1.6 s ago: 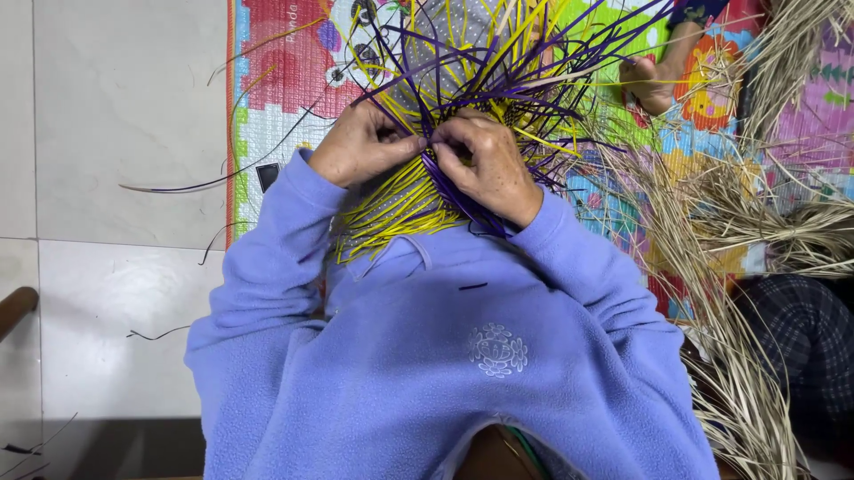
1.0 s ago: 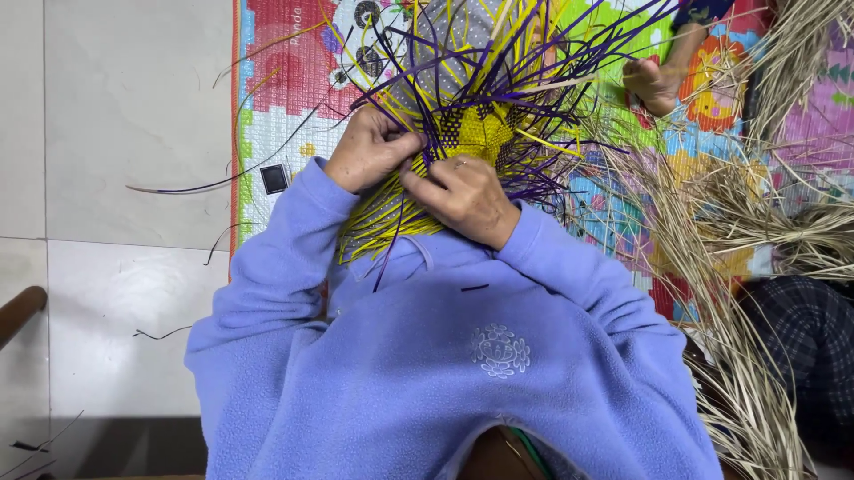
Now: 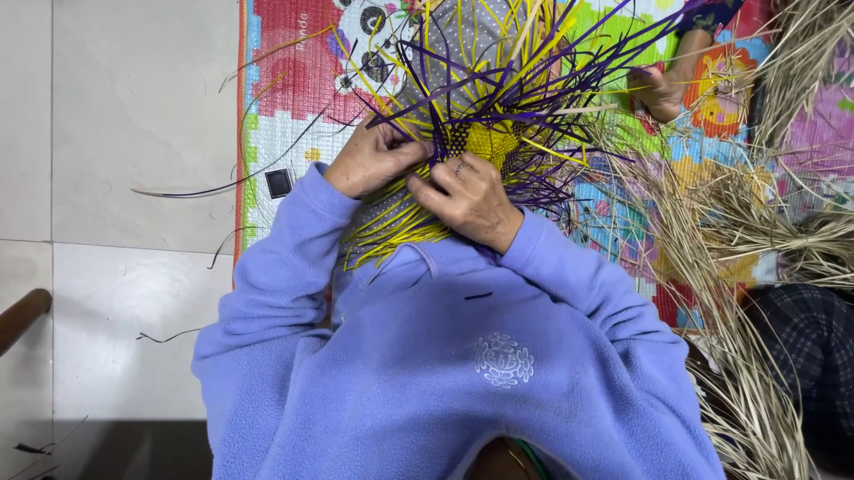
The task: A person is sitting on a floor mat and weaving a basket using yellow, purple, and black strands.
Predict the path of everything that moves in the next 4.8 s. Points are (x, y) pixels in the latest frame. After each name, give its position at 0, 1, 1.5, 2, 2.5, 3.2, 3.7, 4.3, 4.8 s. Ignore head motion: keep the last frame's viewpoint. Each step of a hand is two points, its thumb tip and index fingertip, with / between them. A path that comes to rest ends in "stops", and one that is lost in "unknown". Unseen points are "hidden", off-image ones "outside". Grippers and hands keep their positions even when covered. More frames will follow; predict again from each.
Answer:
yellow and purple woven basket: (482, 143) (476, 142) (470, 148) (468, 142) (467, 141) (468, 138) (471, 136) (512, 128) (527, 139)
left hand: (431, 152)/(427, 163) (419, 150)/(417, 165) (427, 145)/(412, 162) (407, 141)/(405, 159) (413, 153)/(412, 156) (416, 162)/(414, 154) (416, 141)/(421, 150) (431, 146)/(424, 146) (438, 142)/(427, 147)
right hand: (417, 181)/(412, 183) (442, 188)/(445, 191) (533, 298)/(510, 299) (428, 161)/(437, 144) (434, 159)/(433, 145) (433, 155)/(433, 141) (434, 152)/(433, 140) (466, 152)/(467, 135) (478, 151)/(473, 135)

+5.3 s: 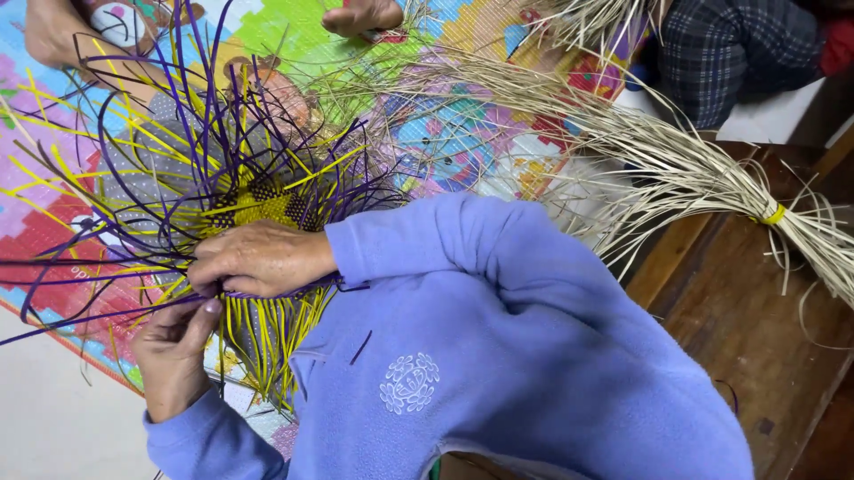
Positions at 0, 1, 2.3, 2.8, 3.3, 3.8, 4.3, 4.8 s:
yellow and purple woven basket: (263, 217) (220, 269) (216, 294) (222, 284) (225, 281) (223, 281) stops
left hand: (210, 312)/(204, 305) (195, 341)/(194, 337) (173, 361)/(191, 351) (200, 322)/(204, 321) (203, 330)/(205, 325) (206, 326)/(202, 328) (206, 325)/(216, 354) (206, 327)/(216, 342)
right hand: (236, 286)/(215, 287) (209, 324)/(186, 325) (212, 332)/(192, 332) (209, 334)/(190, 331) (216, 335)/(216, 320) (227, 334)/(228, 323) (194, 306)/(176, 312) (205, 313)/(177, 321)

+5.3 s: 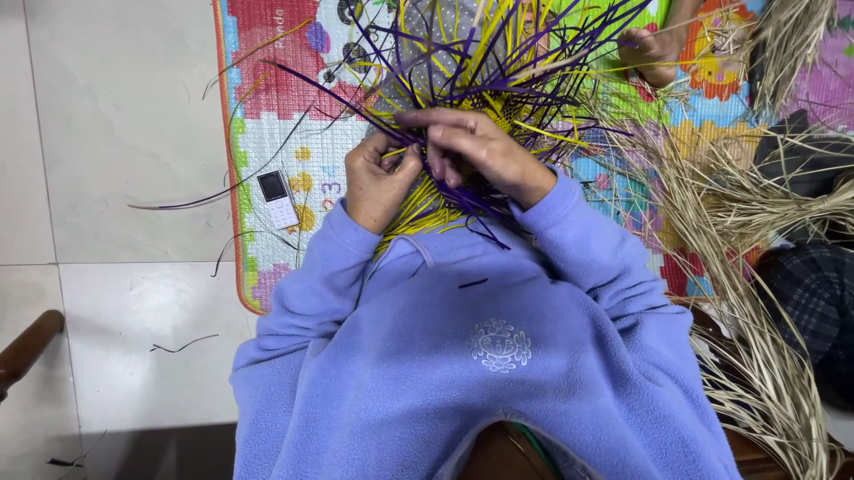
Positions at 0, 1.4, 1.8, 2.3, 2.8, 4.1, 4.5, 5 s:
right hand: (435, 131)/(403, 117) (443, 158)/(440, 157) (431, 156)/(429, 143) (439, 158)/(427, 139) (436, 163)/(422, 138) (417, 145)/(409, 134) (426, 160)/(422, 156) (414, 140)/(407, 136)

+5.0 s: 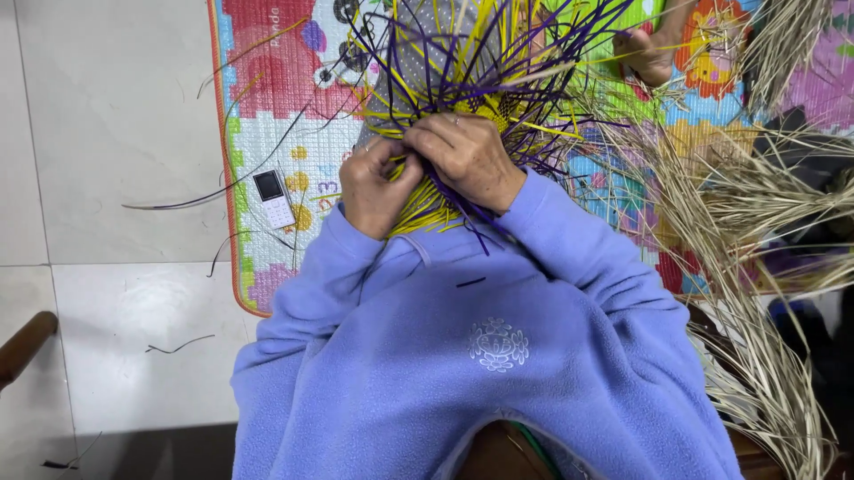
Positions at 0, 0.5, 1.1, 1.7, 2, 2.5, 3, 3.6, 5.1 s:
yellow and purple woven basket: (462, 125) (462, 137) (444, 126) (448, 123) (449, 132) (454, 147) (453, 136) stops
left hand: (412, 157)/(408, 156) (415, 166)/(407, 157) (394, 165)/(386, 170) (394, 171)/(392, 178) (379, 169)/(387, 164) (401, 168)/(397, 179) (377, 176)/(388, 177) (390, 168)/(387, 163) (393, 170)/(396, 162)
right hand: (414, 142)/(407, 137) (426, 193)/(417, 172) (426, 195)/(412, 187) (402, 161)/(408, 155) (392, 201)/(397, 189) (349, 267)/(347, 268) (419, 175)/(422, 167) (419, 170)/(412, 163) (409, 195)/(408, 193)

